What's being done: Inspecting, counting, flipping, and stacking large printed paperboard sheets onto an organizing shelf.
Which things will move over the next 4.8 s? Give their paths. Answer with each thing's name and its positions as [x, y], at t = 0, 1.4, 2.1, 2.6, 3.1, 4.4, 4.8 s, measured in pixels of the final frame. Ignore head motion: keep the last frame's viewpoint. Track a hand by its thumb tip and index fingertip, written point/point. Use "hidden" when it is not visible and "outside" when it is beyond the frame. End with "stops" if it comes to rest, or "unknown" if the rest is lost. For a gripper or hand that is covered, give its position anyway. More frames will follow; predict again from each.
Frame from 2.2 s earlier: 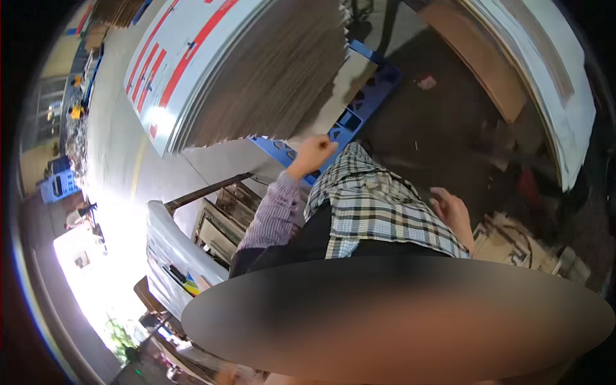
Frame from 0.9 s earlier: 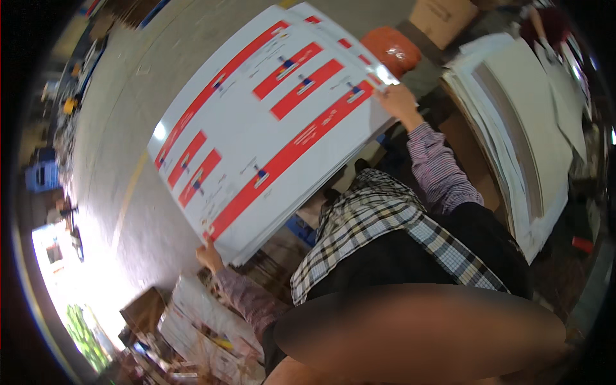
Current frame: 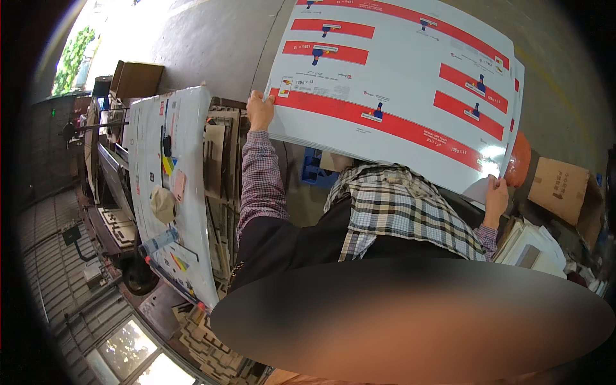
batch of red-and-white printed paperboard sheets: [399, 82] [401, 117] [402, 113] [407, 114] [402, 110] [403, 97] [387, 82]
left hand: [274, 97]/[262, 96] [280, 95]/[265, 92] [279, 93]/[265, 90] [327, 129]/[324, 109] [360, 135]/[366, 114] [393, 48]/[380, 31] [308, 24]/[293, 5]
right hand: [492, 175]/[497, 184] [494, 174]/[502, 187] [506, 164]/[504, 176] [528, 164]/[519, 163] [535, 152]/[522, 154] [490, 91]/[493, 74] [484, 90]/[484, 75]

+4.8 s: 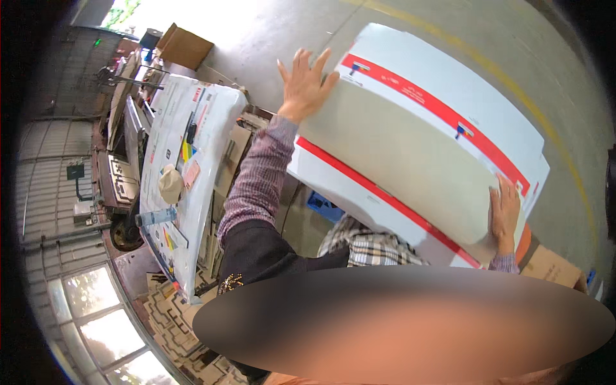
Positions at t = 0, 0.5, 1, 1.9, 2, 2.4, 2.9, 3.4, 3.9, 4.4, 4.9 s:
batch of red-and-white printed paperboard sheets: [404, 159] [383, 178] [412, 173] [417, 153] [423, 150] [425, 156] [420, 195] [423, 191] [414, 174] [414, 189] [440, 160]
left hand: [347, 78]/[338, 53] [288, 82]/[297, 84] [309, 114]/[316, 126] [309, 153]/[312, 142] [314, 144]/[317, 136] [374, 44]/[368, 32] [422, 126]/[405, 124] [418, 123]/[404, 128] [355, 85]/[351, 90] [335, 97]/[313, 89] [351, 67]/[342, 63]
right hand: [496, 190]/[502, 173] [487, 246]/[496, 210] [425, 301]/[422, 270] [486, 88]/[487, 90] [492, 91]/[496, 92] [476, 137]/[486, 126] [475, 203]/[491, 195] [494, 184]/[497, 186] [522, 205]/[525, 204] [536, 241]/[534, 242] [546, 217]/[539, 221]

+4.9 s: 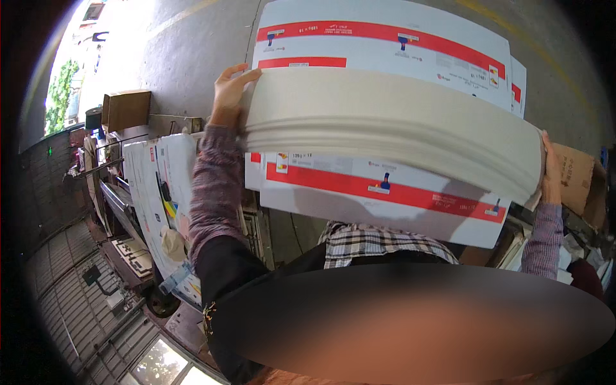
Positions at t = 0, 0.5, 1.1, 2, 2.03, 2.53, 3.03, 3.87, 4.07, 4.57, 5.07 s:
batch of red-and-white printed paperboard sheets: [399, 120] [394, 22] [447, 259] [454, 382] [458, 384] [506, 363] [518, 321] [521, 327] [519, 326] [525, 328] [525, 328]
batch of red-and-white printed paperboard sheets: [385, 63] [385, 63] [385, 63] [385, 63] [385, 63] [385, 63] [385, 63] [385, 63] [385, 63] [385, 63] [365, 83]
left hand: [257, 69]/[250, 67] [269, 43]/[268, 46] [196, 74]/[207, 64] [588, 263]/[580, 253] [588, 267]/[579, 257] unknown
right hand: [545, 133]/[537, 137] [532, 89]/[528, 97] [538, 277]/[531, 268] outside outside outside [457, 372]/[452, 369] [433, 359]/[431, 358] [431, 359]/[430, 358] [435, 321]/[430, 313] [491, 199]/[494, 199]

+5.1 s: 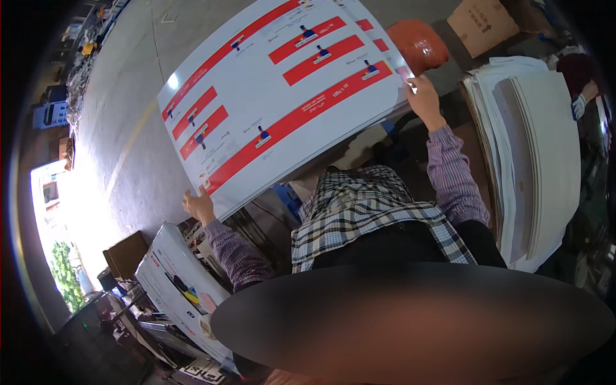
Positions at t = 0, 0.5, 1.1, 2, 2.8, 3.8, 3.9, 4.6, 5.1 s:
batch of red-and-white printed paperboard sheets: [260, 101] [267, 92] [269, 98] [245, 100] [273, 130] [269, 145] [266, 148] [264, 136] [283, 113]
left hand: [198, 189]/[185, 189] [212, 198]/[207, 205] [212, 198]/[208, 208] [262, 176]/[249, 162] [243, 159]/[230, 152] [184, 175]/[176, 182] [182, 177]/[176, 183] [208, 214]/[212, 206] [210, 187]/[208, 183]
right hand: [408, 85]/[412, 84] [405, 92]/[420, 95] [406, 86]/[426, 87] [390, 21]/[385, 30] [380, 69]/[367, 64] [316, 64]/[307, 45] [315, 63]/[306, 43] [402, 159]/[367, 155] [254, 37]/[258, 31]

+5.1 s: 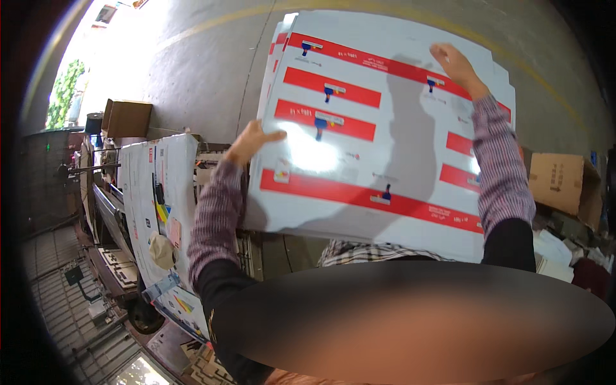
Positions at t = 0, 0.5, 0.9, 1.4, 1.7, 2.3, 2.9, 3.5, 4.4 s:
batch of red-and-white printed paperboard sheets: [399, 130] [409, 127] [418, 131] [410, 167] [409, 156] [411, 152] [424, 159] [427, 110] [431, 105]
left hand: [287, 136]/[283, 128] [287, 152]/[285, 146] [319, 6]/[313, 4] [392, 100]/[374, 107] [387, 94]/[374, 103] [305, 90]/[300, 98] [287, 99]/[263, 111] [293, 59]/[287, 60] [291, 53]/[289, 64]
right hand: [431, 51]/[432, 47] [423, 31]/[427, 33] [455, 104]/[455, 85] [476, 124]/[489, 124] [462, 113]/[476, 132] [510, 139]/[512, 137] [541, 163]/[547, 171] [540, 126]/[538, 134] [541, 126]/[535, 129]

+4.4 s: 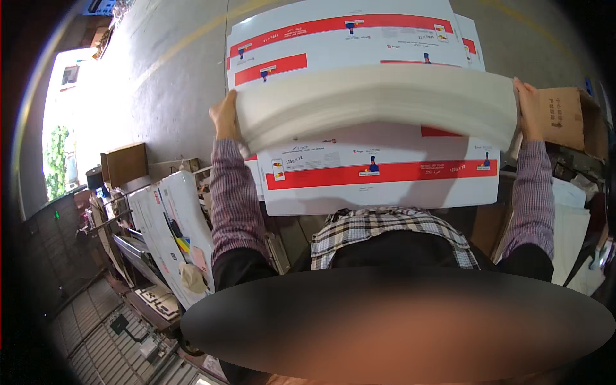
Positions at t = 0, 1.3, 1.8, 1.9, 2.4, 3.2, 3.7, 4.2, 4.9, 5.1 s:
batch of red-and-white printed paperboard sheets: [380, 96] [462, 352] [505, 339] [531, 285] [525, 278] [525, 289] [520, 269] [456, 223] hidden hidden
left hand: [233, 90]/[237, 100] [567, 113]/[550, 114] unknown
right hand: [515, 78]/[511, 83] outside/[434, 378] outside unknown

